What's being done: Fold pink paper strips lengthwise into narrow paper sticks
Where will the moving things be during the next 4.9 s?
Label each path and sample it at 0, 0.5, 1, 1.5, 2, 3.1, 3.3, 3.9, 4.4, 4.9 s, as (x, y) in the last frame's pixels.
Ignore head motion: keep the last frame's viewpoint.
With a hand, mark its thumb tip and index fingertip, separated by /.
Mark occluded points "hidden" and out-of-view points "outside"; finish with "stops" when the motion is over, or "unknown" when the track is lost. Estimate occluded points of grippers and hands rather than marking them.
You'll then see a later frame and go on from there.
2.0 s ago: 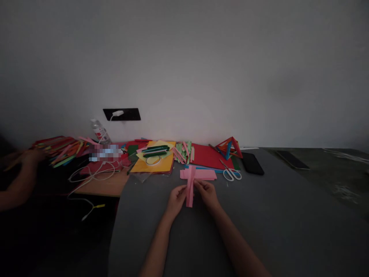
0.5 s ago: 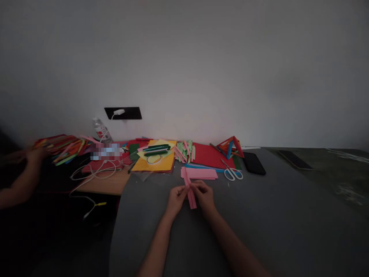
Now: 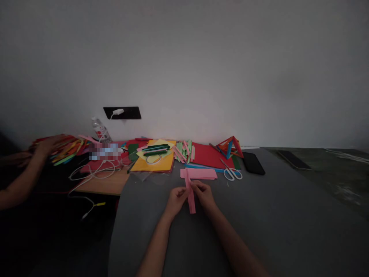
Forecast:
pink paper strip: (190, 192) (194, 197) (195, 199) (194, 198) (194, 200) (196, 201) (198, 202) (197, 204) (199, 208) (194, 201)
left hand: (191, 191)/(195, 192) (195, 196)/(197, 202) (196, 199)/(194, 207) (195, 197)/(195, 203) (194, 192)/(197, 195) (188, 187)/(188, 189) (189, 188)/(189, 189) (190, 188)/(190, 189) (191, 190)/(191, 192) (186, 185)/(186, 189)
right hand: (192, 185)/(189, 187) (196, 181)/(191, 183) (202, 178)/(197, 176) (196, 181)/(192, 181) (191, 185)/(190, 184) (192, 185)/(190, 186) (192, 184)/(189, 185) (192, 184)/(190, 189) stops

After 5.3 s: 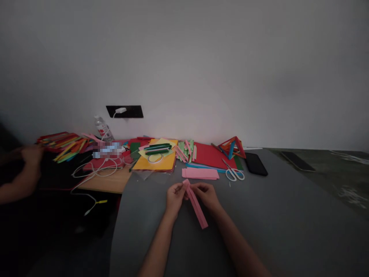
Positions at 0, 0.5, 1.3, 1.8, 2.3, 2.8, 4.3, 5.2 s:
pink paper strip: (195, 203) (195, 201) (193, 195) (193, 197) (193, 196) (193, 199) (188, 197) (184, 186)
left hand: (188, 185)/(188, 189) (191, 187)/(190, 188) (190, 186)/(190, 188) (190, 186)/(189, 189) (189, 185)/(189, 188) (189, 185)/(188, 188) (181, 181)/(181, 189) (185, 183)/(184, 190)
right hand: (193, 187)/(190, 190) (193, 186)/(191, 188) (193, 185)/(192, 187) (192, 186)/(191, 190) (190, 188)/(189, 190) (191, 188)/(187, 191) (188, 193)/(191, 198) (190, 190)/(192, 196)

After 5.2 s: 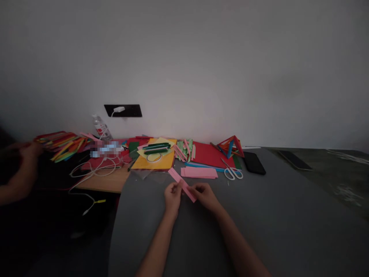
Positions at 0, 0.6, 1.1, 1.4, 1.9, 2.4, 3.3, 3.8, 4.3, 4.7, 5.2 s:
pink paper strip: (183, 185) (176, 182) (176, 181) (184, 182) (188, 181) (198, 179) (194, 182) (190, 181) stops
left hand: (183, 182)/(183, 189) (177, 181)/(177, 187) (175, 181)/(177, 185) (173, 180)/(176, 178) (171, 181)/(176, 174) (186, 183)/(188, 182) (185, 183)/(191, 185) (182, 181)/(187, 179) stops
right hand: (189, 189)/(191, 195) (190, 188)/(192, 197) (190, 186)/(192, 194) (200, 179)/(201, 186) (203, 177)/(204, 185) (211, 173)/(209, 178) (202, 177)/(202, 187) (193, 185)/(190, 180) (188, 188)/(187, 188) stops

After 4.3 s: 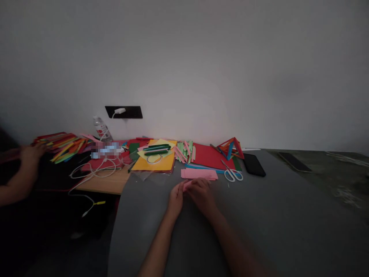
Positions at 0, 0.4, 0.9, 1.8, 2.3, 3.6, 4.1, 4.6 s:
pink paper strip: (189, 183) (189, 183) (190, 183) (193, 182) (194, 181) (198, 176) (196, 177) (194, 176)
right hand: (189, 190)/(187, 190) (189, 189)/(188, 188) (189, 188)/(188, 188) (191, 186)/(192, 187) (191, 185)/(192, 186) (191, 184)/(193, 190) (194, 184)/(193, 190) (195, 187)/(193, 180)

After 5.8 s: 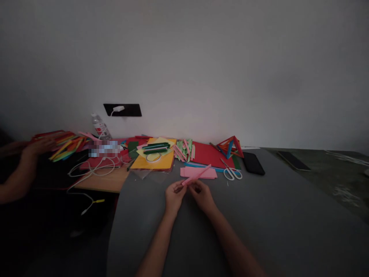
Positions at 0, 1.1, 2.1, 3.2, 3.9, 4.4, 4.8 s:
pink paper strip: (195, 176) (194, 173) (174, 175) (187, 170) (195, 176) stops

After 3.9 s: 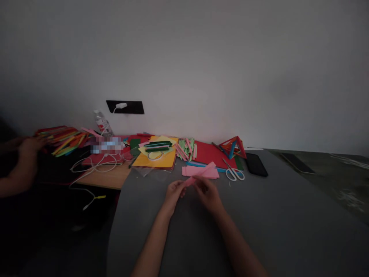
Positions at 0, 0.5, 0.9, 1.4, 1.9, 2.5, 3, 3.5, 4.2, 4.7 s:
left hand: (187, 183)/(188, 186) (189, 184)/(191, 185) (190, 184)/(192, 184) (191, 185)/(194, 186) (192, 186)/(195, 185) (189, 184)/(192, 184) (192, 187)/(194, 185) (193, 187)/(195, 188) (192, 186)/(192, 181) (189, 187)/(190, 182)
right hand: (195, 186)/(193, 178) (193, 189)/(190, 184) (193, 186)/(192, 184) (194, 186)/(192, 184) (194, 186)/(192, 185) (196, 182)/(197, 181) (195, 182)/(194, 186) (194, 183)/(194, 188) (195, 182)/(194, 186) (203, 180)/(196, 176)

